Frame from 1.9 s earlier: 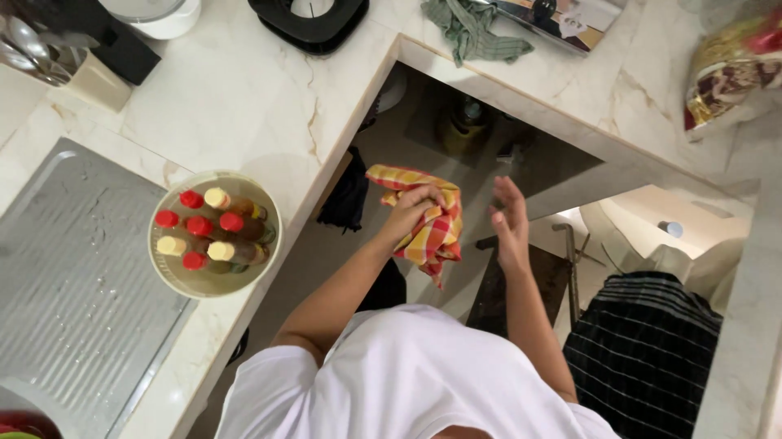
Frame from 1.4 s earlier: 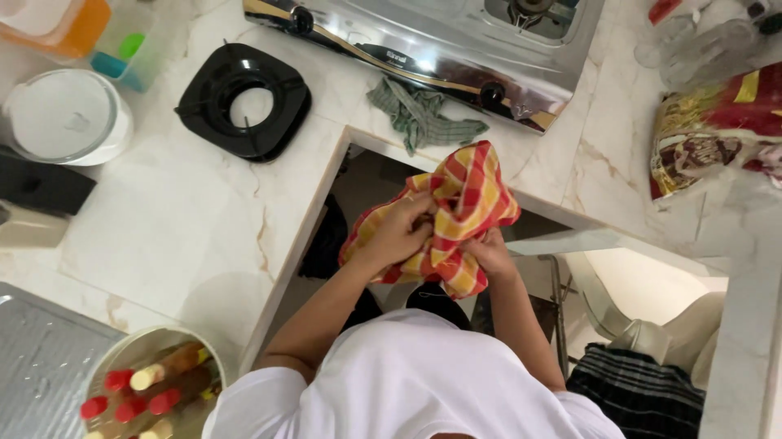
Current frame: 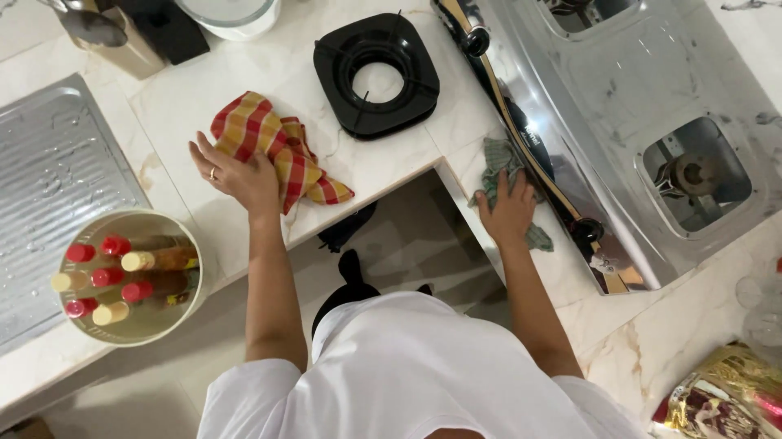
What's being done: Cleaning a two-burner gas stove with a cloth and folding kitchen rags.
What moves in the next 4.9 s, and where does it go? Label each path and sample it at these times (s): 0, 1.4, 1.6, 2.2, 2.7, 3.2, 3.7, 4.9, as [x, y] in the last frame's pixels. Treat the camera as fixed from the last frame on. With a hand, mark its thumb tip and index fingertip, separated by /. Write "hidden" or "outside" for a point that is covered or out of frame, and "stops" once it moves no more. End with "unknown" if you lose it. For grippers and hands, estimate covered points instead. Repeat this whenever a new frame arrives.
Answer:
red and yellow checkered cloth: [275, 149] [258, 170] stops
green striped rag: [505, 180] [483, 186] [485, 190] [447, 122] [426, 154] [418, 158] [415, 140] [422, 287]
black square burner grate: [376, 74] [375, 72] [378, 48] [410, 69] [377, 65] [364, 59] [372, 67] [387, 170]
left hand: [256, 154]/[197, 136] [354, 82]/[344, 73] [347, 84]/[337, 68] [386, 158]/[393, 112] [369, 158]/[371, 109] [331, 153]/[346, 105] [308, 137]/[331, 103] [374, 262]/[371, 220]
right hand: [478, 193]/[502, 170] [476, 190]/[485, 178] [489, 175]/[497, 173] [445, 168]/[442, 126] [415, 192]/[410, 141] [404, 176]/[409, 135] [397, 152]/[406, 129] [397, 273]/[405, 246]

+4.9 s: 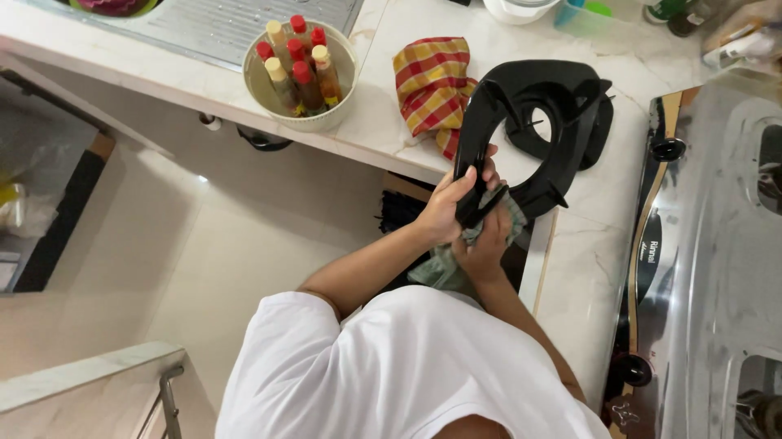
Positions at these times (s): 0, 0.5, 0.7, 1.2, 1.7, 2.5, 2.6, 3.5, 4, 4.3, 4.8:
green striped rag: [470, 244] [515, 224] [533, 206] [523, 267] [548, 215] [544, 199] [544, 205] [550, 250] [534, 251] [499, 247] [531, 229]
black square burner grate: [528, 144] [512, 146] [490, 147] [470, 130] [584, 151] [516, 148] [514, 146] [477, 159] [531, 158] [499, 143] [526, 161]
left hand: [473, 171]/[494, 149] [501, 195]/[490, 135] [523, 214]/[497, 156] [452, 164]/[458, 122] [516, 186]/[544, 152] [446, 158]/[483, 133] [445, 157]/[480, 134] [408, 142]/[450, 138] [425, 161]/[485, 148] [455, 165]/[486, 139] [474, 193]/[498, 149]
right hand: [458, 224]/[490, 201] [530, 203]/[544, 192] [517, 205]/[526, 195] [542, 233]/[540, 220] [523, 213]/[558, 186] [505, 210]/[535, 185] [500, 212]/[526, 186] [598, 231]/[583, 217] [573, 206]/[561, 195] [533, 215]/[525, 218] [514, 225]/[534, 191]

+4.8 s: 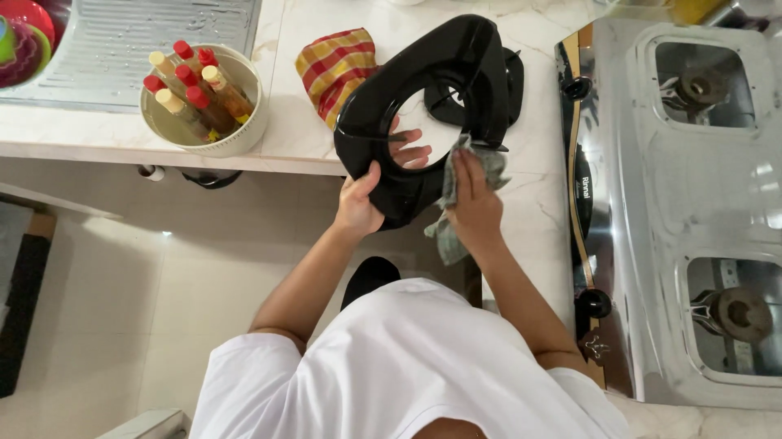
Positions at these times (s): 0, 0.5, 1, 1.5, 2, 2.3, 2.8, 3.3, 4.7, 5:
green striped rag: [464, 193] [478, 174] [485, 184] [511, 209] [477, 215] [452, 222] [437, 195] [433, 166] [483, 210] [488, 165]
black square burner grate: [423, 124] [429, 123] [435, 124] [428, 121] [458, 113] [429, 115] [396, 122] [395, 131] [425, 165] [414, 148]
left hand: [378, 168]/[398, 120] [381, 171]/[401, 128] [386, 159]/[408, 123] [354, 119]/[393, 105] [343, 164]/[417, 124] [368, 143]/[397, 120] [356, 154]/[380, 129] [366, 170]/[374, 144] [363, 146]/[349, 133] [368, 127]/[403, 141]
right hand: [450, 193]/[455, 154] [458, 193]/[468, 148] [449, 191]/[470, 157] [545, 177]/[534, 178] [507, 165]/[502, 163] [476, 175]/[464, 180] [431, 210]/[431, 158] [426, 195]/[429, 140] [471, 176]/[476, 157] [450, 180]/[456, 176]

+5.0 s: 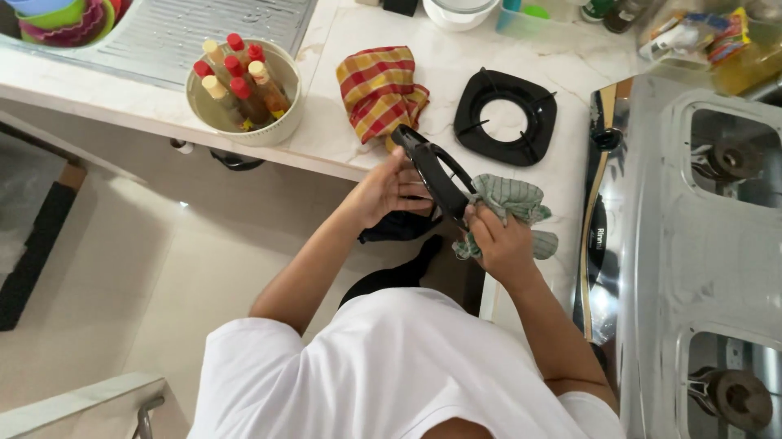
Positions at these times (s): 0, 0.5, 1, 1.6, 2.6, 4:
green striped rag: [507, 207] [468, 205] [398, 196] [432, 156] [454, 183] [610, 179]
black square burner grate: [437, 177] [406, 181] [433, 187] [415, 207] [455, 216] [679, 51]
left hand: [397, 149]/[428, 167] [395, 165]/[405, 165] [390, 198]/[397, 182] [394, 171]/[411, 202] [406, 194]/[406, 218] [580, 53]/[607, 67]
right hand: [467, 215]/[474, 212] [437, 222]/[445, 229] [382, 219]/[387, 199] [425, 161]/[436, 143] [450, 174]/[463, 174] [639, 179]/[641, 190]

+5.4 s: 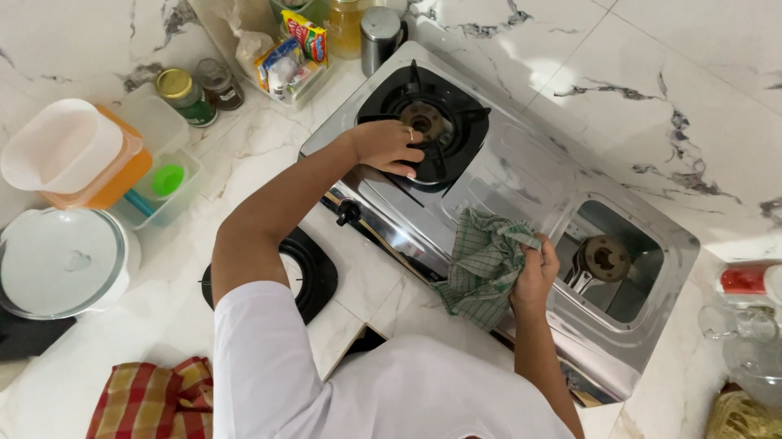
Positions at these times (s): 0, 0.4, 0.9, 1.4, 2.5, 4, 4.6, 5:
green striped rag: [485, 265] [488, 265] [488, 263] [444, 280] [364, 313] outside outside outside
black square burner grate: [279, 276] [279, 276] [279, 276] [279, 276] [263, 274] [599, 243] [591, 245] [583, 248]
left hand: [413, 177]/[412, 158] [404, 176]/[405, 159] [406, 179]/[404, 159] [228, 205]/[217, 190] [222, 297]/[190, 288] [575, 214]/[576, 176] [561, 216]/[558, 188] [549, 219]/[542, 200]
right hand: [530, 246]/[527, 236] [531, 246]/[528, 233] [527, 245]/[522, 236] [468, 257]/[463, 247] [343, 283]/[342, 270] outside outside outside

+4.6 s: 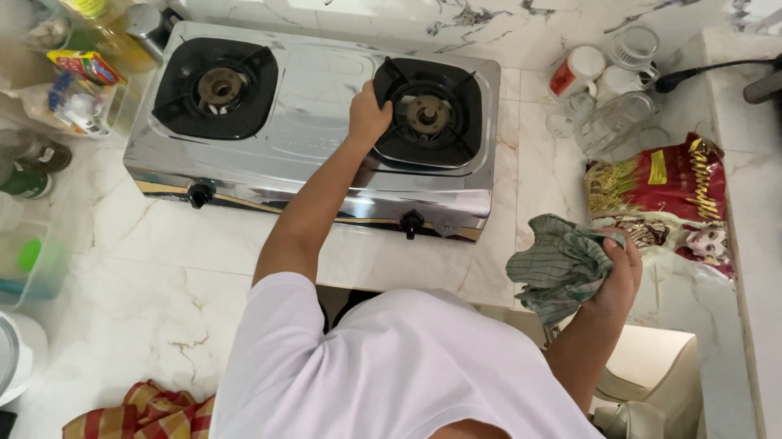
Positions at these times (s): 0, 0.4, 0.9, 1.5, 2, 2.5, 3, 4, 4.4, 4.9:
red and yellow checkered cloth: [144, 415] [144, 415] [144, 415] [144, 415] [144, 415] [144, 415] outside [169, 397] hidden hidden
green striped rag: [558, 268] [553, 268] [547, 268] [538, 273] [470, 267] [332, 354] [184, 301] [463, 285] [514, 245] [516, 123]
left hand: [388, 101]/[374, 79] [383, 109]/[368, 97] [383, 106]/[370, 95] [383, 105]/[368, 87] [353, 199]/[349, 185] outside outside [315, 265]/[313, 257] [387, 251]/[389, 248] [439, 242]/[446, 239]
right hand: [610, 242]/[603, 233] [602, 243]/[599, 234] [594, 242]/[588, 232] [584, 244]/[579, 236] [472, 224]/[466, 220] [303, 332]/[300, 329] [185, 332]/[169, 289] [431, 286]/[432, 262] [485, 234]/[490, 211] [490, 107]/[496, 87]

